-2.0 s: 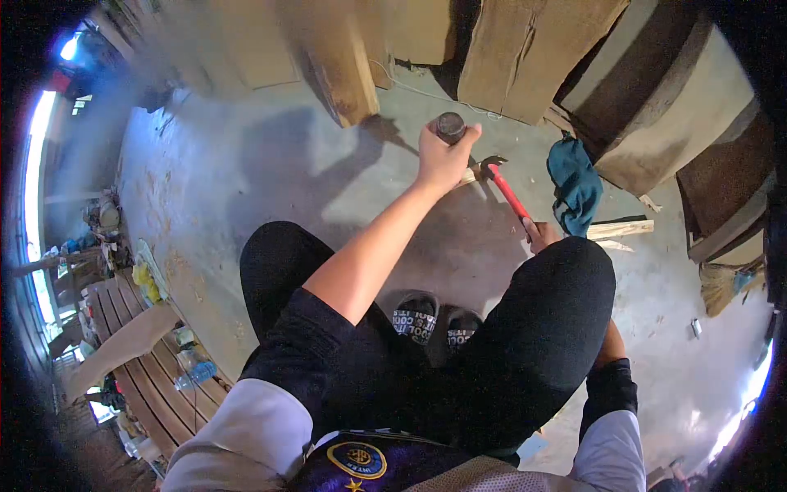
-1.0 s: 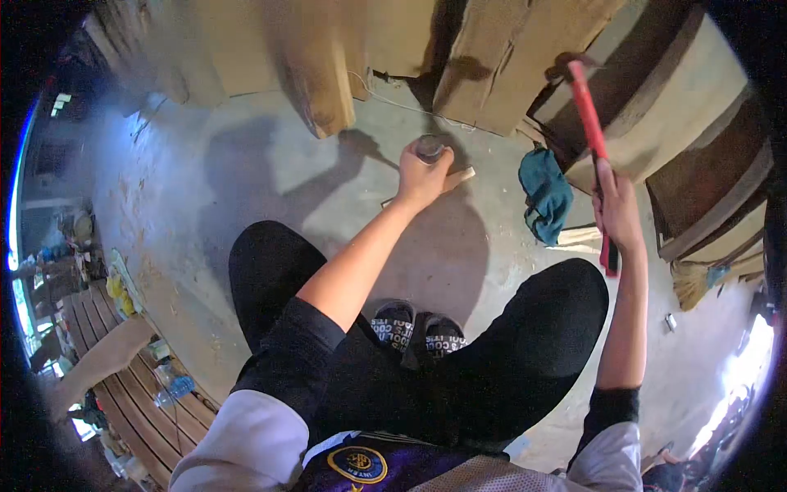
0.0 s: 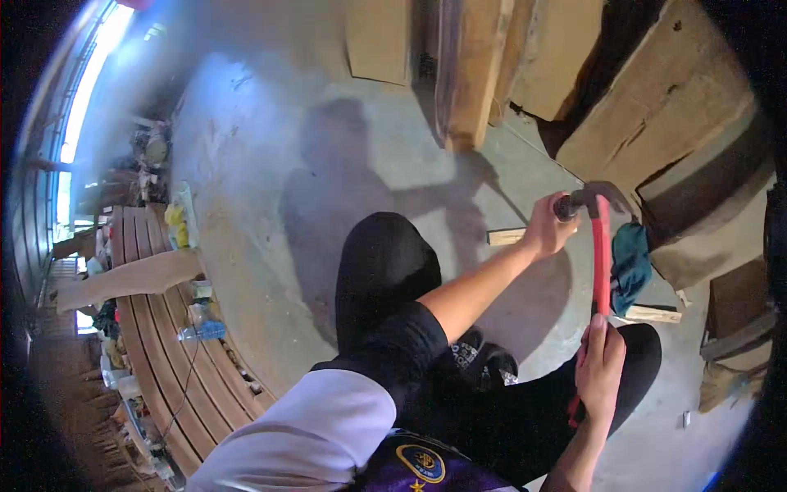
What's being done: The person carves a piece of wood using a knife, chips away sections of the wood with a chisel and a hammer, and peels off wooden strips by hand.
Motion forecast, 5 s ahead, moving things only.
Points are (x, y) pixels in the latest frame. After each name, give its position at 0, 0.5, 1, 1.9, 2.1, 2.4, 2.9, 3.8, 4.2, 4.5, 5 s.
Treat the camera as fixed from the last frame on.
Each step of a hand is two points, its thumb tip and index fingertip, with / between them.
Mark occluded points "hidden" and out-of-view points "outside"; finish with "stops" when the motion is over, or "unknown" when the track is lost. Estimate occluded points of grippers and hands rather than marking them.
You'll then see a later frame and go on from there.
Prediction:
red-handled claw hammer: (601, 289) (615, 282) (593, 287) (600, 251) (611, 203) (590, 196) (585, 206) (501, 181) (526, 273) (514, 274) (521, 284)
chisel with dark wooden handle: (563, 210) (565, 207) (564, 211) (567, 210) (566, 218) hidden hidden (564, 231) (560, 224) (559, 224) (575, 226)
left hand: (577, 216)/(573, 214) (578, 215)/(572, 214) (577, 218)/(570, 213) (576, 220)/(572, 216) (578, 231)/(575, 221) (576, 225)/(587, 227) (551, 222)/(551, 209) (523, 172)/(514, 183) (535, 295)/(526, 286) (523, 304)/(511, 298) (527, 301)/(509, 312)
right hand: (602, 319)/(588, 344) (609, 324)/(596, 326) (567, 341)/(588, 320) (585, 279)/(585, 296) (592, 239)/(595, 219) (565, 238)/(567, 206) (565, 227)/(575, 226) (563, 229)/(566, 203) (539, 222)/(548, 218) (538, 227)/(545, 220) (553, 218)/(560, 223)

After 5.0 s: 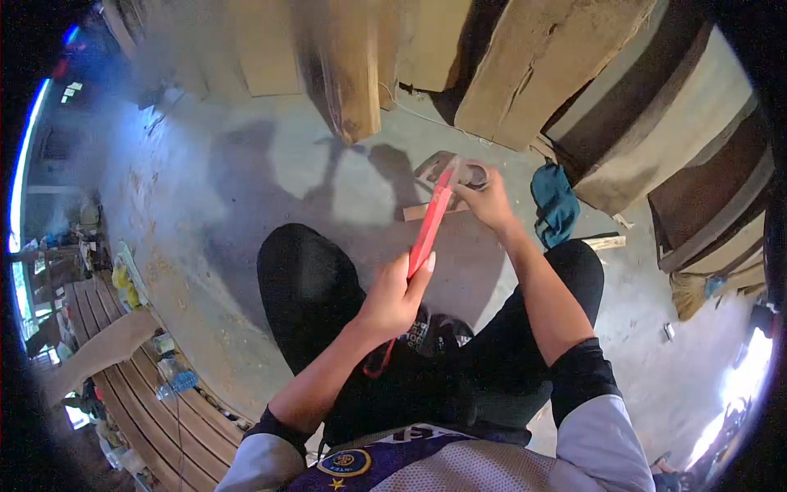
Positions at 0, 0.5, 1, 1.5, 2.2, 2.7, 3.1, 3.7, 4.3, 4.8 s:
red-handled claw hammer: (423, 244) (409, 246) (405, 251) (405, 253) (424, 203) (475, 94) (466, 119) (472, 163) (480, 185) (480, 203)
chisel with dark wooden handle: (473, 178) (478, 176) (487, 176) (536, 158) (555, 185) (536, 186) (518, 184) (497, 158) (510, 165) (511, 172)
left hand: (432, 257)/(421, 272) (422, 251)/(415, 273) (417, 256)/(414, 275) (420, 259)/(417, 277) (441, 209)/(430, 236) (504, 88)/(486, 117) (509, 111)/(484, 135) (494, 170)/(478, 200) (491, 199)/(471, 210) (498, 211)/(480, 212)
right hand: (449, 177)/(458, 180) (455, 177)/(463, 182) (472, 164)/(477, 170) (553, 128)/(552, 126) (571, 163)/(570, 164) (543, 173)/(541, 174) (522, 167)/(521, 171) (484, 152)/(492, 151) (495, 165)/(503, 167) (491, 169)/(497, 167)

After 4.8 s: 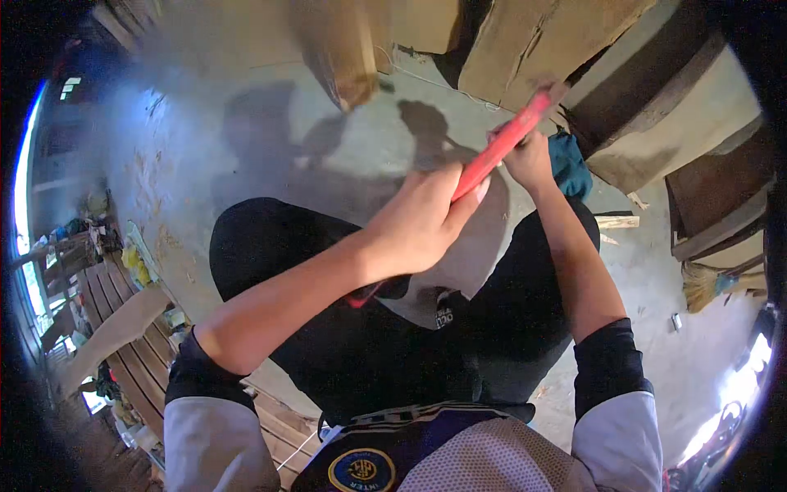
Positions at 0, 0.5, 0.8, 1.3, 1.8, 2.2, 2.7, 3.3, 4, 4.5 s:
red-handled claw hammer: (467, 180) (447, 186) (435, 177) (436, 184) (433, 177) (416, 174) (414, 172) (359, 206) (452, 98) (488, 69)
chisel with dark wooden handle: (514, 141) (501, 144) (490, 135) (487, 133) (493, 126) (490, 125) (504, 113) (483, 129) (482, 132) (501, 139)
left hand: (486, 190)/(468, 190) (460, 193)/(444, 193) (449, 181)/(428, 190) (448, 191)/(426, 202) (451, 184)/(438, 205) (436, 176)/(422, 209) (431, 171)/(416, 200) (373, 184)/(370, 202) (452, 74)/(454, 81) (479, 52)/(490, 56)
right hand: (491, 137)/(499, 135) (480, 144)/(491, 133) (472, 145)/(484, 138) (465, 138)/(476, 131) (474, 135)/(483, 124) (480, 135)/(482, 123) (496, 115)/(499, 106) (492, 130)/(494, 120) (484, 137)/(479, 134) (518, 152)/(510, 150)

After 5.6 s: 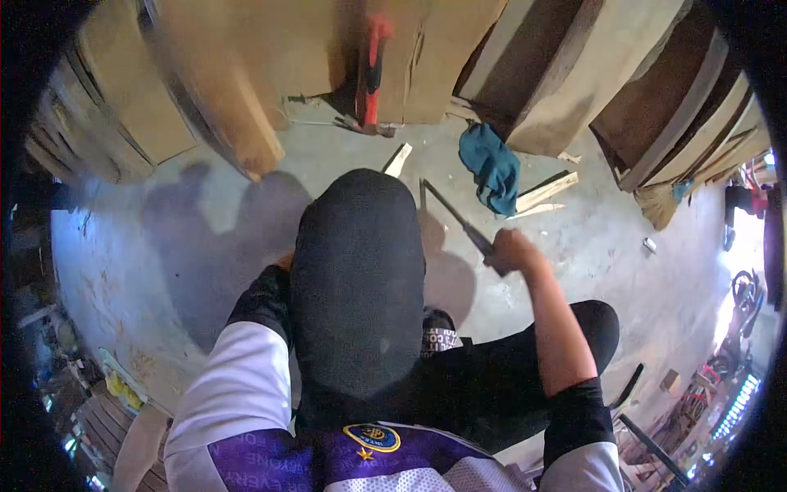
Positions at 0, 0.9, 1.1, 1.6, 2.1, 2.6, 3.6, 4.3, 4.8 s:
notched pale wood stick: (396, 162) (511, 119) (511, 139) (481, 143) (484, 155) (488, 152) (459, 158) (457, 191) (452, 230)
left hand: (327, 260)/(323, 256) (523, 140)/(475, 122) (519, 159)/(473, 145) (480, 163)/(439, 152) (497, 177)/(458, 164) (494, 177)/(458, 161) (460, 181)/(434, 172) (482, 170)/(478, 159) (478, 196)/(471, 189)
right hand: (487, 265)/(500, 258) (600, 125)/(568, 122) (597, 118)/(568, 129) (565, 121)/(536, 135) (571, 138)/(552, 150) (574, 131)/(546, 143) (537, 129)/(515, 145) (529, 132)/(518, 157) (499, 149)/(501, 174)

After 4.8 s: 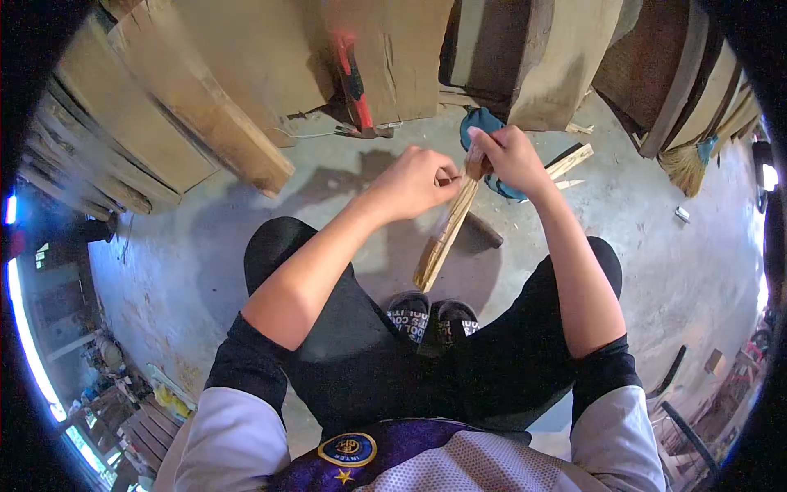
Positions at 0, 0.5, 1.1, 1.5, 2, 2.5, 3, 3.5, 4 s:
notched pale wood stick: (451, 221) (437, 205) (450, 169) (456, 153) (458, 156) (461, 189) (466, 191) (465, 209) (457, 212)
left hand: (456, 185)/(450, 179) (441, 186)/(428, 182) (431, 156)/(430, 165) (439, 151)/(432, 165) (418, 116)/(430, 145) (410, 115)/(403, 127) (428, 173)/(416, 165) (424, 204)/(407, 199) (415, 210)/(399, 208)
right hand: (473, 131)/(484, 157) (445, 149)/(450, 167) (439, 157)/(435, 166) (446, 146)/(454, 160) (449, 141)/(457, 160) (445, 168)/(449, 181) (451, 172)/(450, 185) (449, 201)/(458, 220) (440, 209)/(446, 226)

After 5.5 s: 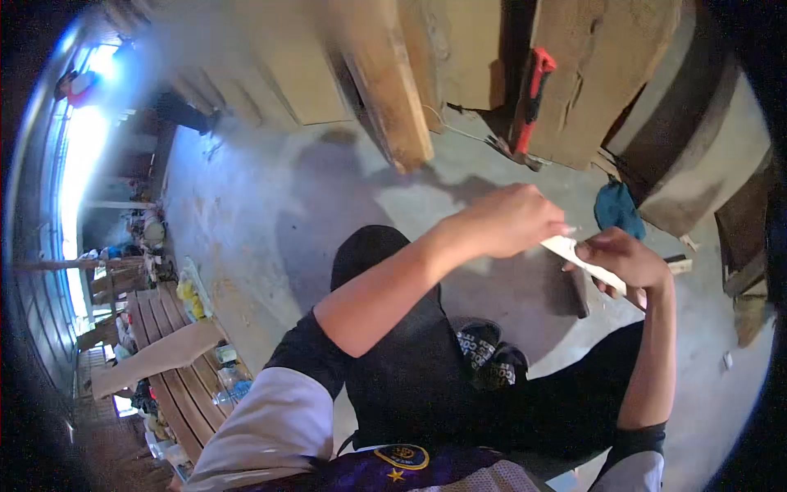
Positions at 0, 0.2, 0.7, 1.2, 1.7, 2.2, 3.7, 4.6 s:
notched pale wood stick: (593, 267) (587, 255) (580, 235) (555, 216) (518, 210) (548, 215) (545, 198) (545, 372)
left hand: (565, 231)/(548, 229) (562, 208)/(543, 209) (536, 169)/(520, 170) (544, 201)/(536, 194) (517, 200)/(504, 195) (545, 205)/(533, 200) (539, 184)/(531, 182) (523, 372)/(509, 366)
right hand: (579, 251)/(575, 271) (575, 238)/(572, 255) (574, 227)/(580, 250) (679, 206)/(666, 198) (587, 460)/(592, 470) (570, 463)/(570, 474) (608, 432)/(606, 441) (618, 413)/(617, 421)

